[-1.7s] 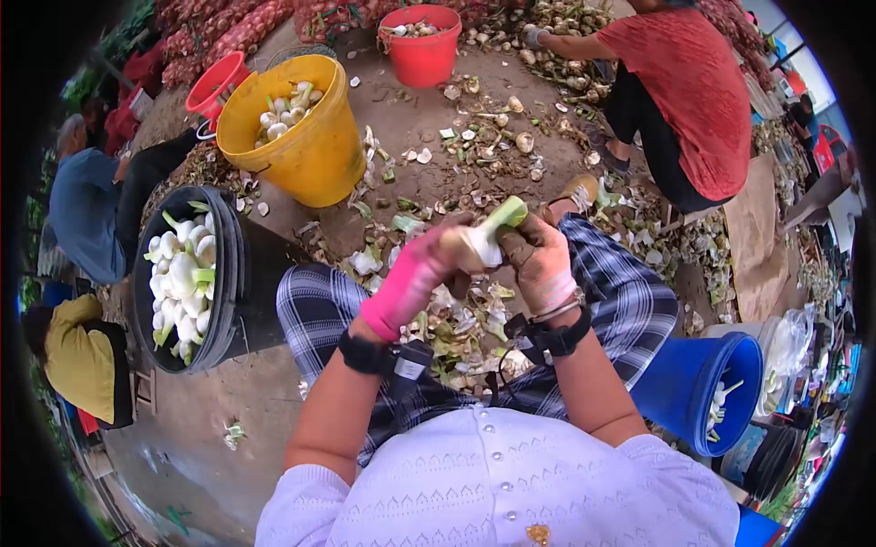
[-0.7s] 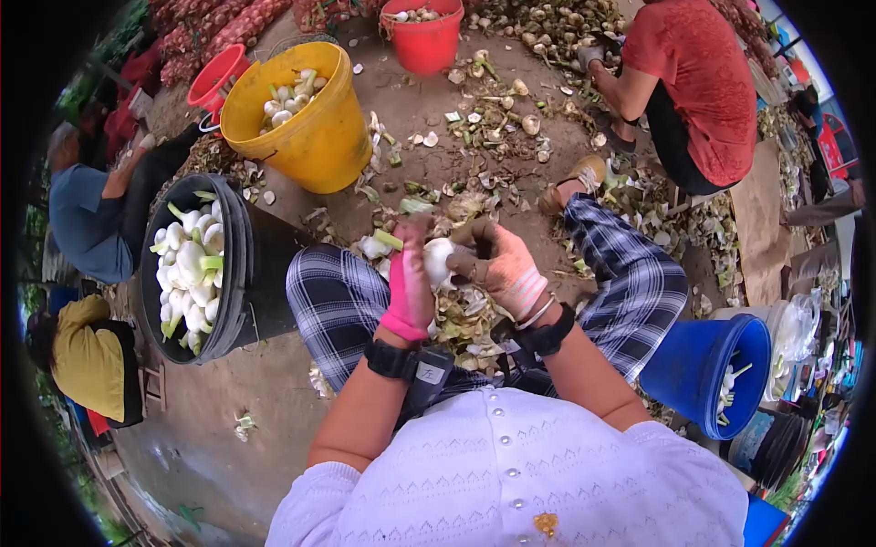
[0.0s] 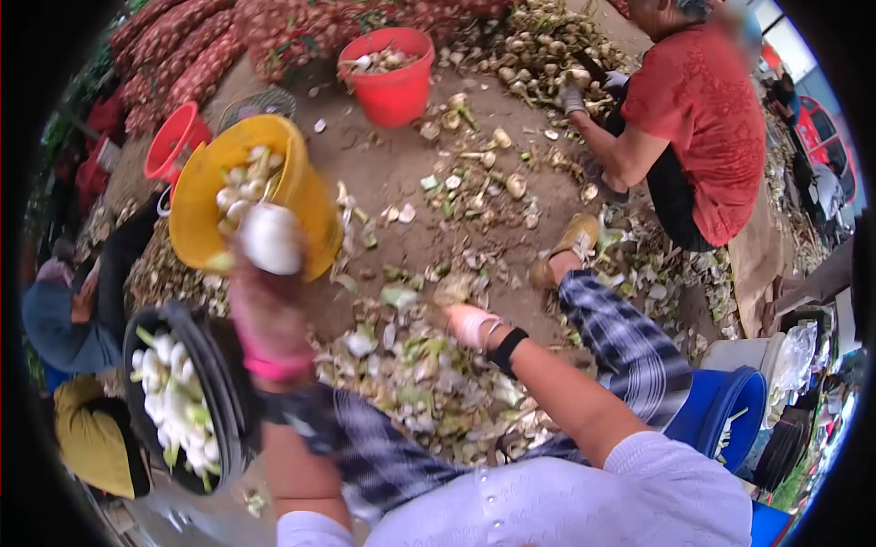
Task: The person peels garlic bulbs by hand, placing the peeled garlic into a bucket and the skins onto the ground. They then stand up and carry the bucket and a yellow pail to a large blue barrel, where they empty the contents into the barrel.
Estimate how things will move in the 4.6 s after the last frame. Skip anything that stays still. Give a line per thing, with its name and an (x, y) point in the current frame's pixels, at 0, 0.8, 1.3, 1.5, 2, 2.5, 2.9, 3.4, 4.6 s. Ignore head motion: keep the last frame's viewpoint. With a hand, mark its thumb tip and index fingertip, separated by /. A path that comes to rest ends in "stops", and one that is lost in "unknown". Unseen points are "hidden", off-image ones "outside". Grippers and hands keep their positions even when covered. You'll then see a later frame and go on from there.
garlic bulb with green stem: (271, 238) (237, 183) (237, 183) (237, 183) (237, 183) (237, 183) hidden hidden hidden
garlic bulb with green stem: (516, 185) (410, 298) (426, 375) (447, 333) (398, 419) (405, 419) (245, 368) hidden (158, 437)
left hand: (245, 244)/(263, 212) (435, 317)/(389, 272) (446, 435)/(406, 370) (395, 434)/(398, 379) (366, 450)/(368, 412) (420, 475)/(392, 436) (198, 408)/(205, 371) (308, 322)/(312, 300) (459, 451)/(433, 427)
right hand: (446, 310)/(442, 295) (415, 289)/(409, 273) (457, 394)/(448, 372) (477, 383)/(470, 363) (470, 377)/(456, 352) (430, 449)/(423, 426) (513, 397)/(489, 366) (474, 211)/(477, 199) (491, 443)/(466, 424)

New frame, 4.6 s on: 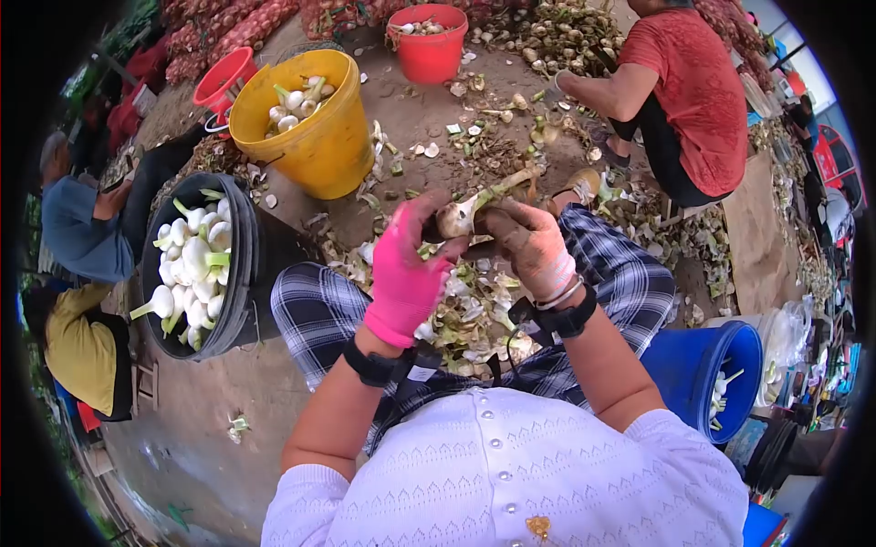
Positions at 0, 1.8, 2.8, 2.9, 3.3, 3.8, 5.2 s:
small garlic bulb with long stem: (457, 219) (402, 250) (279, 69) (302, 53) hidden hidden hidden
garlic bulb with thick stem: hidden hidden hidden hidden (474, 169) (439, 213) (393, 253)
left hand: (461, 243)/(444, 197) (378, 236)/(404, 213) (268, 88)/(304, 84) (310, 106)/(342, 102) (434, 175)/(416, 159) (444, 230)/(417, 175) (389, 241)/(379, 214)
right hand: (490, 219)/(470, 215) (482, 277)/(479, 237) (464, 223)/(477, 205) (499, 174)/(507, 168) (489, 149)/(484, 146) (457, 185)/(448, 183) (411, 263)/(420, 235)

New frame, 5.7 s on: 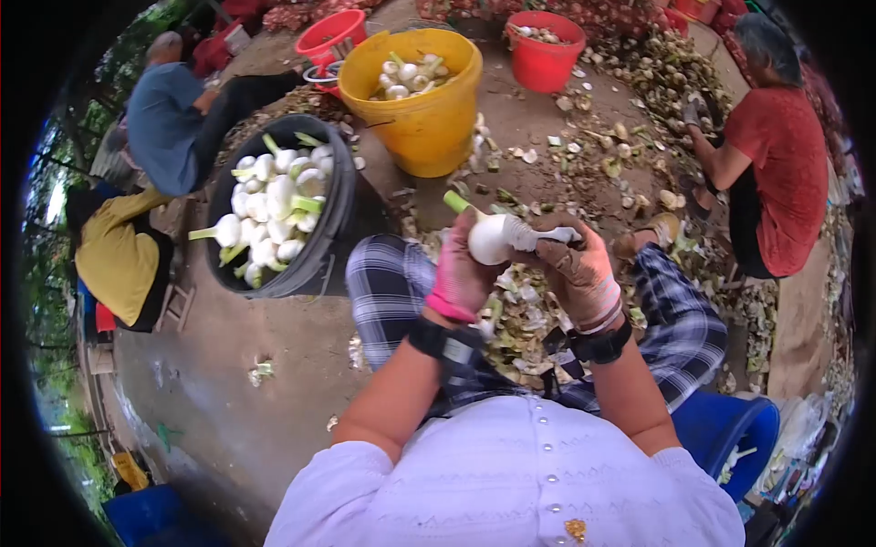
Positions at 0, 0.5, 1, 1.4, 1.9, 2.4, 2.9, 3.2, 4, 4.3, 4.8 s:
garlic bulb with thick stem: (491, 238) (228, 159) (257, 156) (281, 155) stops
garlic bulb with green stem: hidden (614, 154) (570, 163) (527, 184) (546, 239) (521, 264) (560, 233) (491, 295) (411, 290) (323, 190) (354, 161)
small peeling knife: (554, 235) hidden hidden hidden hidden hidden hidden hidden (480, 268) hidden hidden
left hand: (466, 213)/(496, 212) (246, 143)/(241, 137) (533, 183)/(528, 153) (539, 215)/(511, 165) (541, 255)/(515, 213) (534, 287)/(515, 223) (481, 289)/(469, 252) (498, 272)/(503, 257) (389, 264)/(408, 252) (301, 194)/(311, 179) (368, 184)/(357, 165)
right hand: (543, 247)/(540, 221) (584, 197)/(597, 187) (586, 164)/(587, 155) (541, 173)/(535, 162) (570, 234)/(564, 223) (581, 266)/(582, 241) (564, 251)/(561, 245) (516, 316)/(520, 304) (510, 260)/(485, 260) (431, 225)/(428, 212) (387, 190)/(386, 194)

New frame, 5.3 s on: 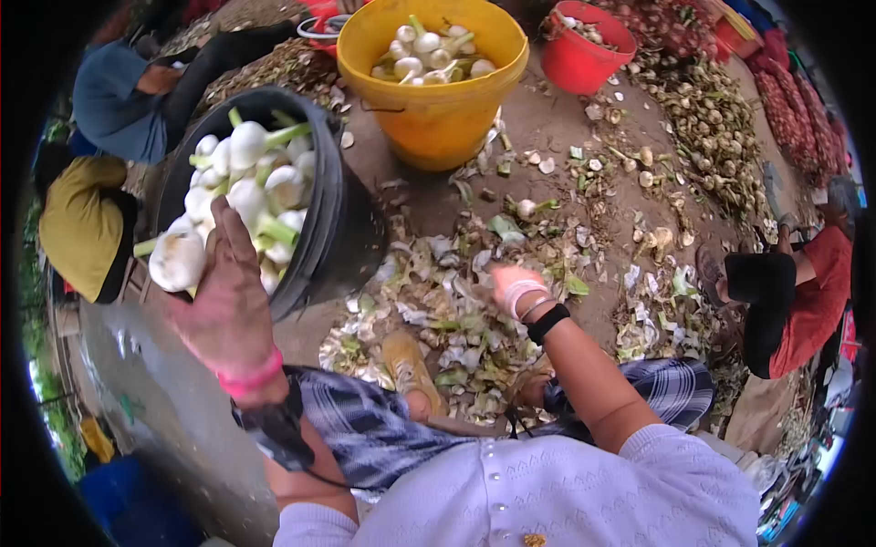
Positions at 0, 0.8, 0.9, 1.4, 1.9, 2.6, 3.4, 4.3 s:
garlic bulb with green stem: (526, 209) (455, 266) (459, 285) (459, 342) (455, 346) (451, 326) (285, 315) hidden
left hand: (201, 237)/(217, 201) (483, 316)/(454, 262) (495, 344)/(471, 298) (510, 420)/(502, 370) (428, 403)/(451, 368) (469, 403)/(456, 391) (259, 339)/(259, 284) (563, 280)/(571, 225)
right hand: (482, 288)/(501, 278) (496, 276)/(483, 237) (516, 323)/(508, 274) (545, 402)/(534, 395) (568, 332)/(563, 313) (489, 379)/(493, 361) (526, 275)/(523, 259) (651, 232)/(651, 232)

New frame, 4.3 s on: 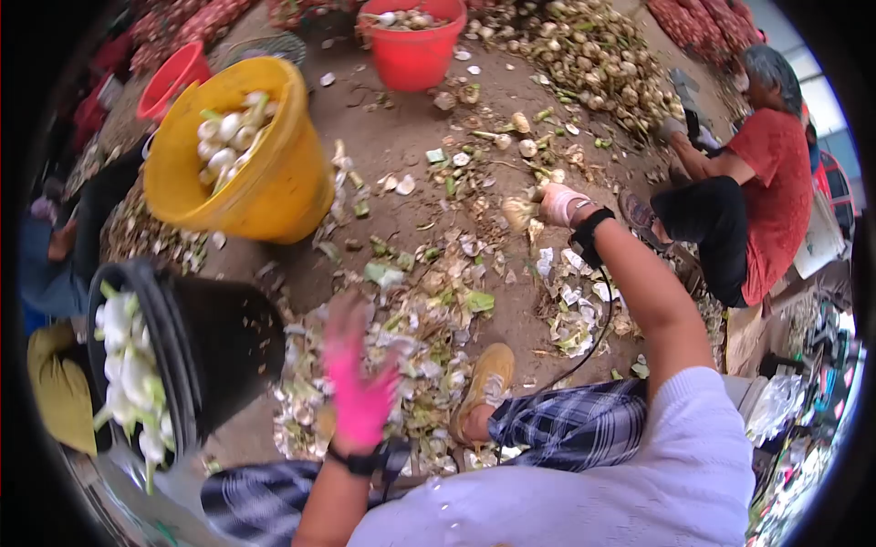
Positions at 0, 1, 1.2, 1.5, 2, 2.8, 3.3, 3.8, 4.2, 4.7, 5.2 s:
black bucket of peeled garlic: (175, 356) (175, 356) (175, 356) (175, 356) (175, 356) (175, 356) (175, 356) (175, 356) (175, 370) (209, 347) (217, 333)
large garlic bulb with green stem: (519, 212) (347, 420) (335, 431) (349, 461) (328, 457) (327, 493) (129, 456) (106, 353) (106, 353) hidden hidden
left hand: (391, 354)/(357, 305) (331, 527)/(286, 482) outside/(289, 492) (305, 531)/(319, 502) (289, 505)/(309, 483) (285, 529)/(292, 514) (117, 493)/(107, 465) (120, 441)/(130, 423) (130, 444)/(142, 435) (158, 484)/(186, 473) (170, 487)/(190, 468)
right hand: (540, 214)/(542, 212) (368, 506)/(347, 483) (355, 514)/(335, 498) (416, 428)/(398, 409) (397, 493)/(392, 454) outside/(330, 515) (381, 486)/(342, 458) (349, 476)/(308, 427) (345, 435)/(326, 394) (206, 378)/(211, 389) unknown

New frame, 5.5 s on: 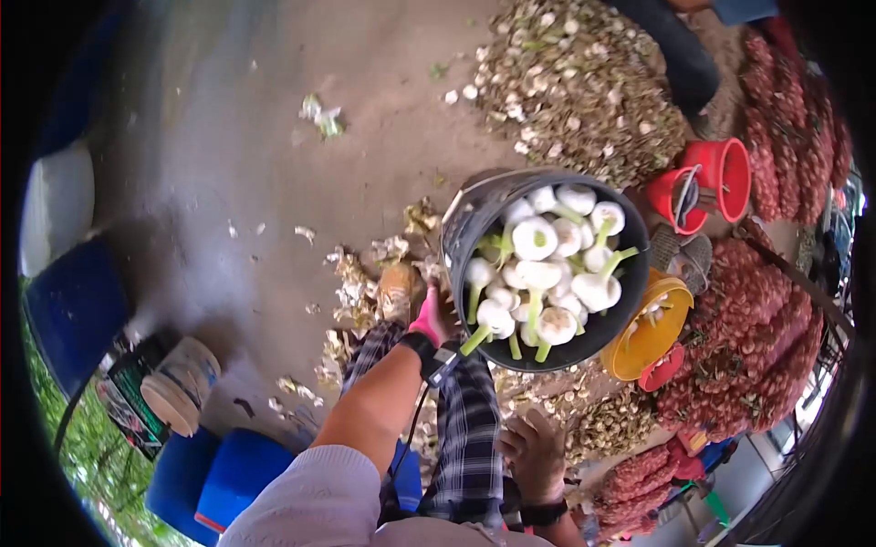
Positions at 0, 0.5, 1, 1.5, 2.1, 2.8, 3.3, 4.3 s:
black bucket of peeled garlic: (545, 268) (547, 268) (536, 259) (339, 257) (141, 254) stops
left hand: (426, 278)/(454, 280) (462, 438)/(458, 405) outside (221, 493)/(225, 487) (262, 520)/(269, 521) (211, 470)/(221, 466) (161, 432)/(174, 430) (619, 293)/(596, 276)
right hand: (568, 435)/(534, 414) (569, 348)/(549, 314) (583, 308)/(580, 333) (187, 346)/(205, 384) (75, 338)/(80, 343) (143, 405)/(148, 371) (639, 351)/(627, 351) (626, 338)/(609, 325)

